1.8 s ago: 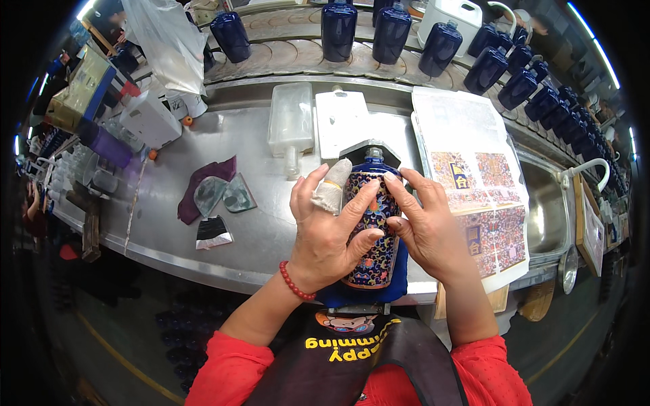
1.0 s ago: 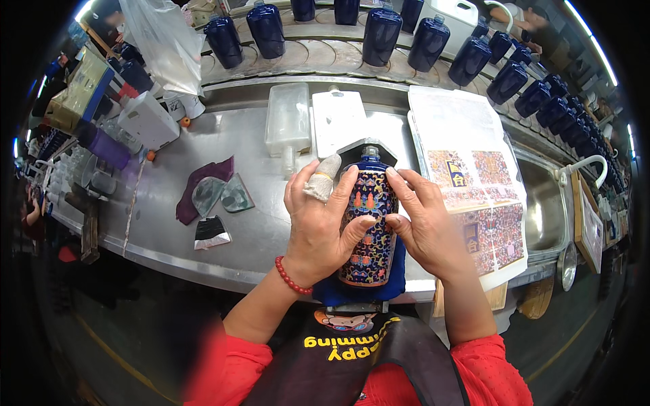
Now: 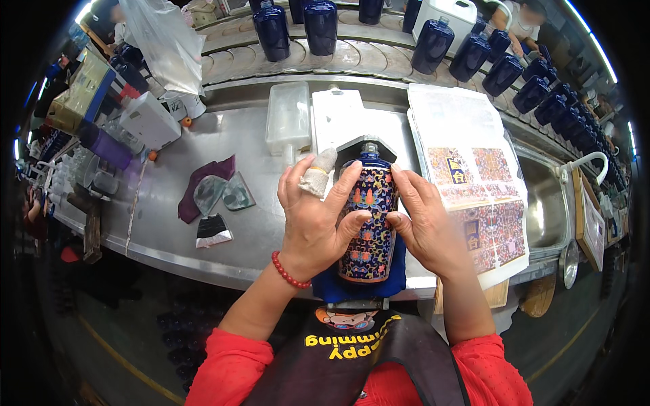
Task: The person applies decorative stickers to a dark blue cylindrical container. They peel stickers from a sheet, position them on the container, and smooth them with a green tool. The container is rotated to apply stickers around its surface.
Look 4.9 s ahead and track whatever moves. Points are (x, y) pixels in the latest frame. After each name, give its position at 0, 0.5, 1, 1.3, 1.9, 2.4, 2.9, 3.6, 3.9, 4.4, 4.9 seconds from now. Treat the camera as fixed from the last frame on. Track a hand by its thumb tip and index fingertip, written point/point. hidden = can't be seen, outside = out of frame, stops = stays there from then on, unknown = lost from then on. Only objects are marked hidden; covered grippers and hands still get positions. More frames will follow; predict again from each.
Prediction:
left hand: (373, 216)/(356, 168) (376, 233)/(362, 179) (370, 229)/(356, 180) (368, 229)/(356, 179) (371, 232)/(358, 180) (372, 234)/(358, 178) unknown
right hand: (387, 218)/(395, 167) (386, 218)/(391, 170) (385, 221)/(375, 179) (385, 220)/(376, 179) (382, 221)/(376, 177) (382, 212)/(375, 170) (382, 212)/(377, 169) (387, 214)/(389, 168) (385, 213)/(387, 168) (388, 214)/(392, 167) (388, 218)/(390, 173)

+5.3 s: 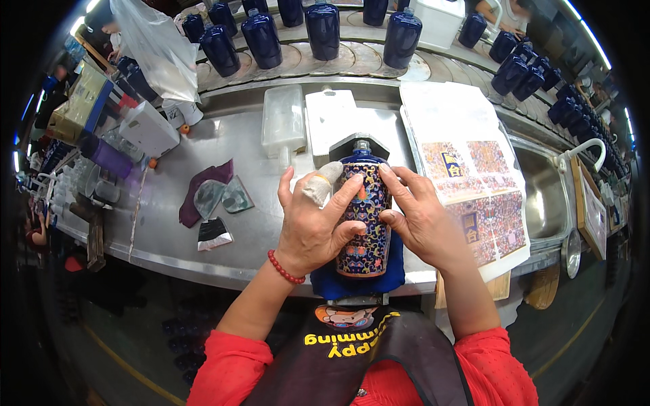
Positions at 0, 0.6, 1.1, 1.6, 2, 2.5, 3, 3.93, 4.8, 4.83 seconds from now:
green scraper card: hidden (402, 195) (400, 231) (397, 261) (397, 261) (397, 261) (397, 261) (397, 261) (392, 254) (390, 261)
left hand: (368, 229)/(357, 178) (359, 293)/(332, 226) (363, 294)/(344, 238) (362, 294)/(345, 240) (362, 297)/(344, 241) (363, 304)/(352, 251) (363, 305)/(353, 254) (365, 307)/(359, 261) (366, 309)/(350, 262) (366, 309)/(351, 263)
right hand: (382, 215)/(383, 169) (402, 199)/(407, 185) (405, 221)/(370, 199) (398, 227)/(367, 204) (403, 234)/(370, 210) (402, 270)/(369, 251) (399, 280)/(368, 265) (401, 275)/(373, 256) (389, 258)/(379, 245) (390, 261)/(381, 247)

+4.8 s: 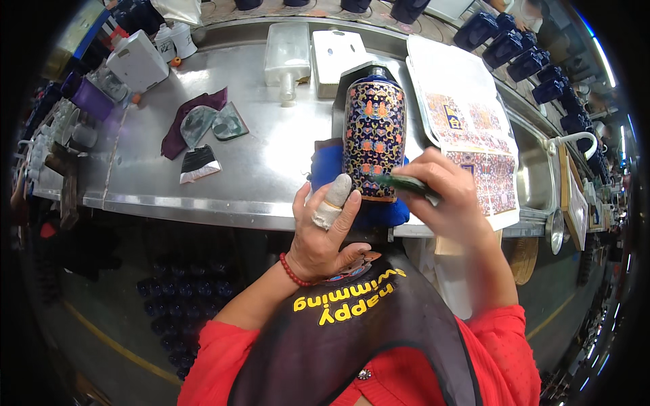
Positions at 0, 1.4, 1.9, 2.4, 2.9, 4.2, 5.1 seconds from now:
green scraper card: (406, 185) (406, 210) (402, 216) (398, 220) (397, 217) stops
left hand: (370, 246)/(357, 192) (356, 199)/(350, 184) (360, 201)/(349, 184) (359, 198)/(348, 181) (360, 203)/(357, 187) (358, 200)/(354, 188) (348, 194)/(345, 188)
right hand: (405, 187)/(399, 168) (408, 213)/(413, 193) (403, 220)/(410, 199) (400, 224)/(407, 203) (399, 215)/(407, 195) (400, 210)/(406, 191) (404, 209)/(410, 190)

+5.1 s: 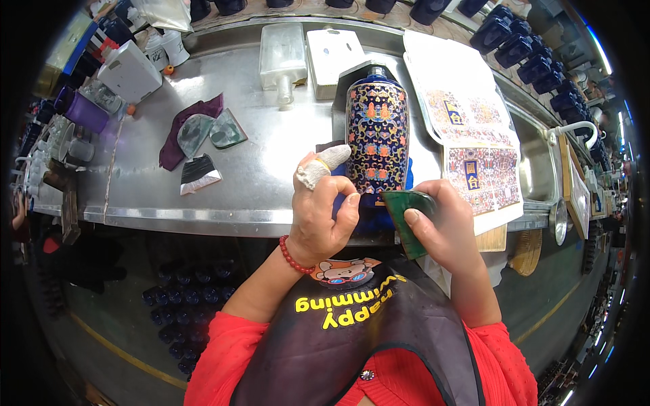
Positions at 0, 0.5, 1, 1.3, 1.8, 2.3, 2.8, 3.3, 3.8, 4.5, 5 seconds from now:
green scraper card: (405, 215) (405, 214) (404, 212) (406, 212) (404, 212) (402, 202) (407, 199) (400, 195) (398, 192) (399, 187) (401, 186)
left hand: (352, 199)/(349, 192) (345, 193)/(343, 190) (355, 200)/(346, 186) (361, 189)/(358, 177) stops
right hand: (410, 212)/(415, 192) (410, 210)/(414, 191) (409, 208)/(414, 189) (411, 207)/(416, 188) (408, 208)/(414, 188) (405, 201)/(410, 179) (410, 193)/(415, 175) (403, 189)/(407, 170) (402, 192)/(400, 170) (403, 193)/(398, 170) (405, 182)/(403, 160)

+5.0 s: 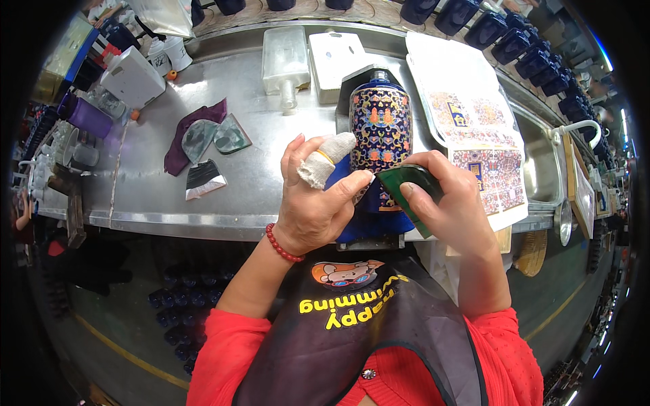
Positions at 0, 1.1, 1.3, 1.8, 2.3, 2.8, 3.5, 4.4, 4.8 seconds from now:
green scraper card: (405, 191) (405, 192) (405, 192) (411, 192) (409, 196) (401, 197) (401, 197) (431, 191) (433, 194)
left hand: (342, 192)/(368, 175) (343, 194)/(363, 181) (340, 193)/(361, 179) (352, 199)/(346, 175) (361, 198)/(356, 183) (355, 192)/(355, 178) (358, 196)/(359, 183) (369, 221)/(359, 175) (372, 238)/(358, 179)
right hand: (408, 187)/(406, 164) (407, 189)/(407, 167) (408, 190)/(408, 168) (415, 190)/(414, 165) (411, 195)/(410, 170) (403, 195)/(400, 173) (402, 197)/(400, 174) (432, 187)/(433, 165) (432, 189)/(434, 169)

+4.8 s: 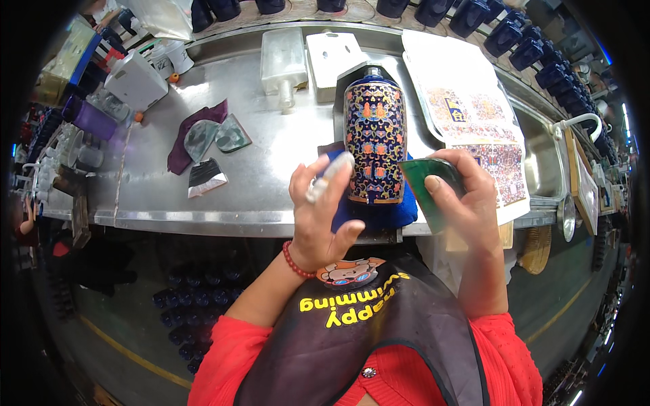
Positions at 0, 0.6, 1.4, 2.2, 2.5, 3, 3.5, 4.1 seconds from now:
green scraper card: (428, 186) (427, 188) (417, 176) stops
left hand: (368, 230)/(353, 173) (383, 236)/(365, 172) (374, 233)/(360, 177) (371, 234)/(365, 184) (371, 242)/(364, 190) (374, 247)/(362, 195) (379, 245)/(365, 193) (380, 238)/(361, 183)
right hand: (427, 181)/(429, 162) (427, 184)/(427, 163) (419, 192)/(394, 161) (417, 199)/(388, 164) (417, 200)/(390, 167) (406, 226)/(382, 203) (405, 225)/(383, 201) (413, 221)/(388, 190)

